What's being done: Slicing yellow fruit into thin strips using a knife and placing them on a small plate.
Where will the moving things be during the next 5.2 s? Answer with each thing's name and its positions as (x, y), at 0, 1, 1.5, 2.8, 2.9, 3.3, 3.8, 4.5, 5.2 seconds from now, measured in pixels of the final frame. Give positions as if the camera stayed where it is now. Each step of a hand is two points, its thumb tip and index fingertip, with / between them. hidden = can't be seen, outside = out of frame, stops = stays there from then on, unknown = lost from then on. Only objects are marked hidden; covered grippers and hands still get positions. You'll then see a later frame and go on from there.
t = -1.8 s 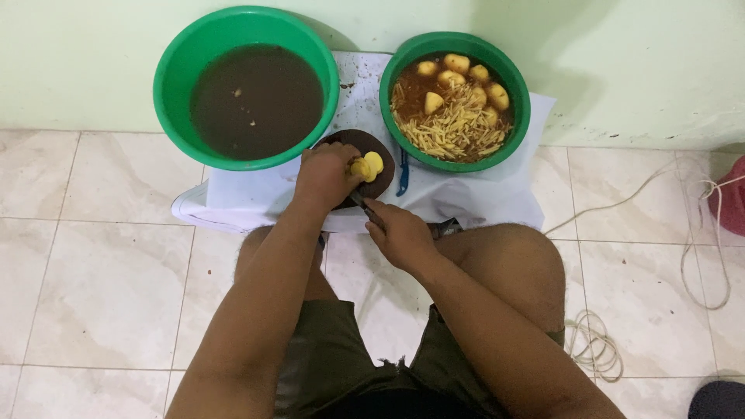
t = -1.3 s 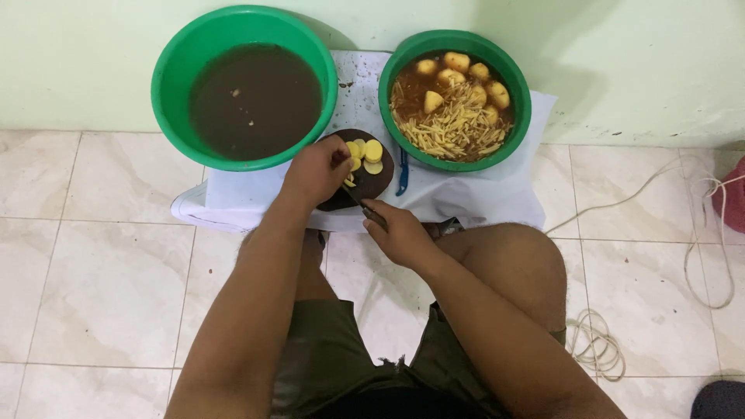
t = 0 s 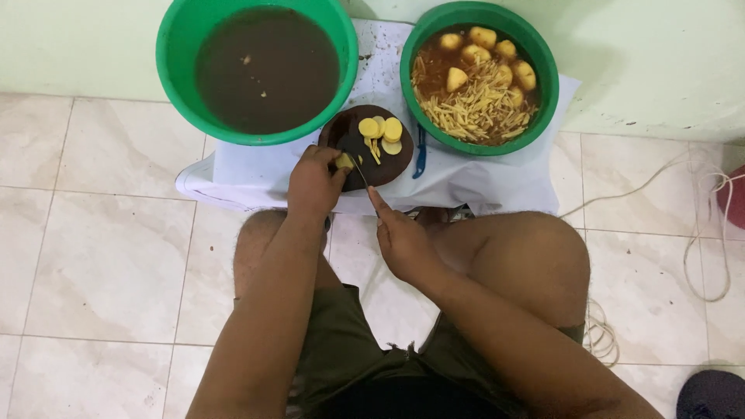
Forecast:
kitchen knife with dark handle: (365, 182) (362, 180) (361, 178) (356, 173) (356, 175) (353, 172) stops
right hand: (384, 223)/(369, 188) (380, 220)/(366, 188) (379, 218)/(367, 185) (374, 212)/(362, 180) (373, 214)/(362, 182) (371, 212)/(360, 178) (367, 209)/(358, 177) stops

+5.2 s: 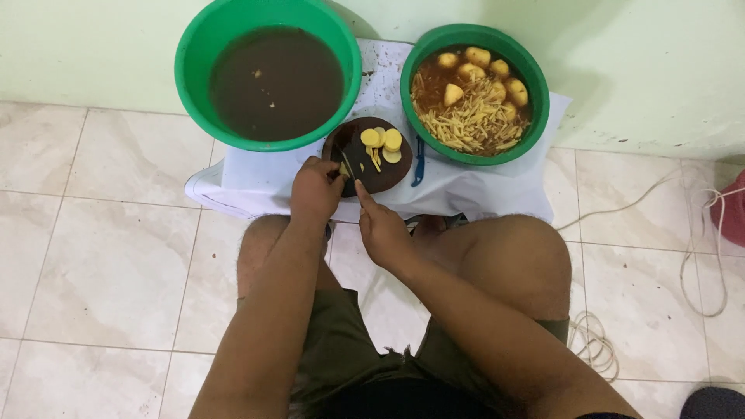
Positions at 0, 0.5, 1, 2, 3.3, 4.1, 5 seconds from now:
kitchen knife with dark handle: (353, 177) (352, 178) (356, 184) (355, 185) (354, 187) (376, 180) (382, 188)
left hand: (338, 178)/(335, 169) (336, 178)/(333, 170) (339, 179)/(336, 172) (337, 177)/(336, 173) (335, 175)/(335, 173) (352, 173)/(353, 165) (376, 168)/(364, 165)
right hand: (368, 213)/(359, 182) (365, 216)/(357, 183) (372, 221)/(362, 190) (371, 222)/(361, 191) (371, 222)/(360, 192) (386, 206)/(388, 188) (401, 214)/(397, 203)

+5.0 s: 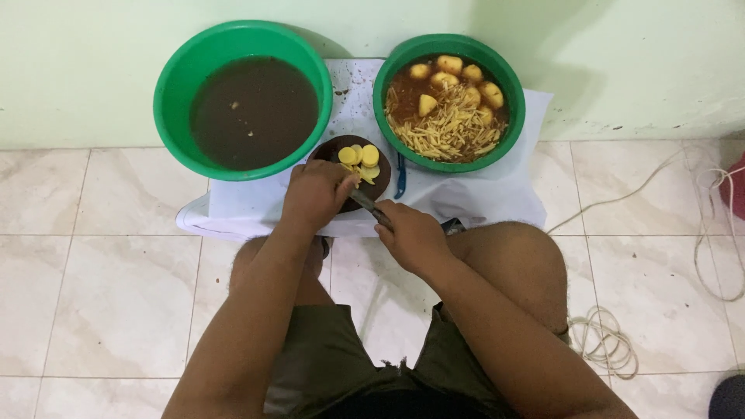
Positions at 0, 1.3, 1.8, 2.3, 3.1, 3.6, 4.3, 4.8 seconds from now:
kitchen knife with dark handle: (360, 198) (368, 197) (358, 197) (357, 203) (352, 197) (346, 188) stops
left hand: (355, 177)/(346, 175) (328, 187)/(327, 179) (340, 192)/(324, 180) (337, 192)/(330, 179) stops
right hand: (380, 223)/(377, 211) (389, 217)/(380, 204) (378, 232)/(365, 204) (372, 238)/(360, 210) (369, 231)/(356, 202) (362, 221)/(351, 193) (361, 220)/(350, 192) (356, 220)/(346, 191)

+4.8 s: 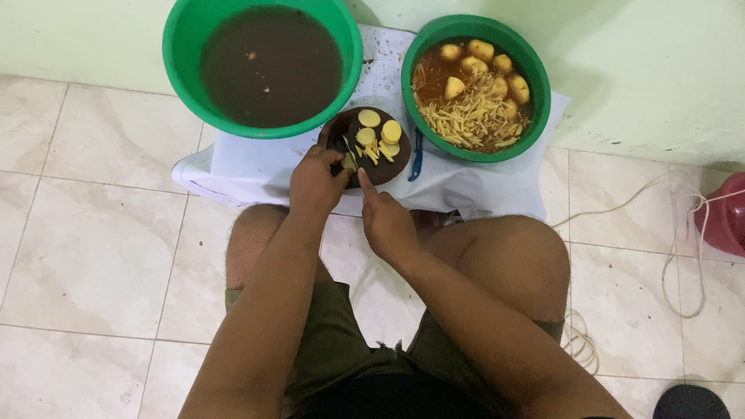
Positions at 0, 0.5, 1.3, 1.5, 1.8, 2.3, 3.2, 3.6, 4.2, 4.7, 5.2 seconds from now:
kitchen knife with dark handle: (357, 165) (361, 176) (359, 177) (355, 172) (359, 172) (355, 174) (356, 175) (358, 181) (357, 183) (357, 176) (373, 179)
left hand: (344, 171)/(338, 160) (343, 170)/(338, 159) (343, 171)/(336, 160) (341, 170)/(337, 160) (341, 170)/(336, 160) (339, 171)/(335, 162) (337, 170)/(334, 164) (336, 169)/(334, 165) (333, 168)/(333, 164) (340, 164)/(338, 160) (366, 143)/(360, 138)
right hand: (369, 203)/(361, 171) (377, 209)/(366, 179) (374, 212)/(363, 183) (369, 208)/(360, 177) (372, 206)/(363, 177) (370, 208)/(359, 179) (371, 209)/(360, 181) (372, 217)/(362, 188) (376, 215)/(365, 189) (374, 201)/(364, 174) (388, 206)/(380, 184)

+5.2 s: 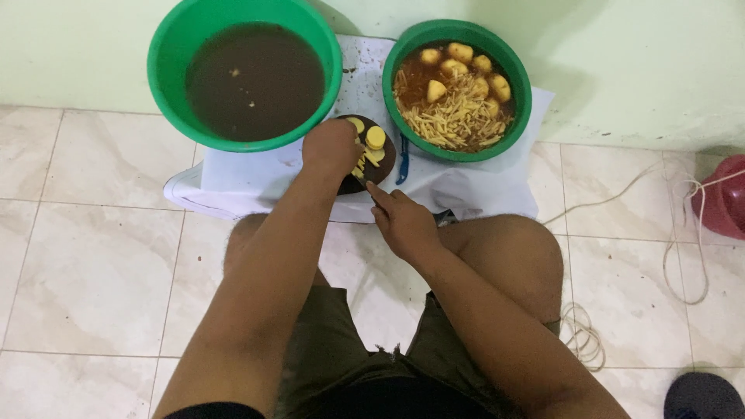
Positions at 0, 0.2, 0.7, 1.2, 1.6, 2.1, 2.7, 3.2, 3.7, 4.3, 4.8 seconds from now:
kitchen knife with dark handle: (362, 182) (366, 185) (366, 187) (369, 183) (362, 182) (350, 176) (344, 171) (346, 177) (345, 178) (344, 180) (346, 184)
left hand: (355, 146)/(349, 142) (348, 139)/(346, 142) (349, 135)/(347, 135) (326, 156)/(318, 140) (325, 171)/(321, 158) (330, 175)/(325, 165) (328, 173)/(323, 165) stops
right hand: (378, 208)/(370, 186) (378, 209)/(372, 190) (379, 212)/(371, 191) (381, 205)/(374, 186) (378, 214)/(368, 187) (366, 209)/(355, 181) (362, 204)/(350, 176) (362, 209)/(352, 182) stops

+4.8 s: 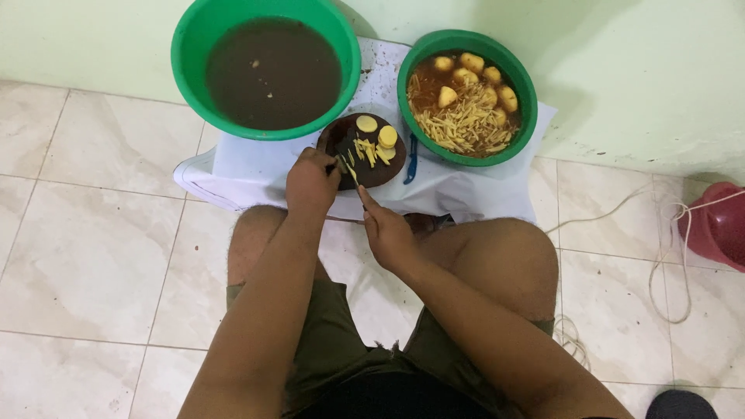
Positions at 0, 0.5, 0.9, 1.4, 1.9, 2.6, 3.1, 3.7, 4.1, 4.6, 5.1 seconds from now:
kitchen knife with dark handle: (356, 183) (355, 178) (350, 170) (353, 181) (362, 162) (384, 153) (386, 163) (389, 171) (388, 166) (409, 160) (433, 145)
left hand: (333, 170)/(330, 165) (335, 169)/(332, 169) (334, 172)/(332, 172) (332, 171)/(333, 171) (333, 171)/(339, 165) (354, 188)/(353, 171) (366, 211)/(362, 179) (366, 208)/(365, 196) (361, 175)/(364, 153) (368, 164)/(374, 148) (372, 134)/(371, 134)
right hand: (369, 213)/(361, 186) (367, 209)/(359, 183) (363, 200)/(354, 172) (368, 211)/(358, 186) (378, 190)/(369, 165) (398, 177)/(391, 155) (397, 188)/(390, 166) (398, 191)/(392, 168) (402, 191)/(396, 171) (418, 181)/(419, 162) (442, 170)/(446, 151)

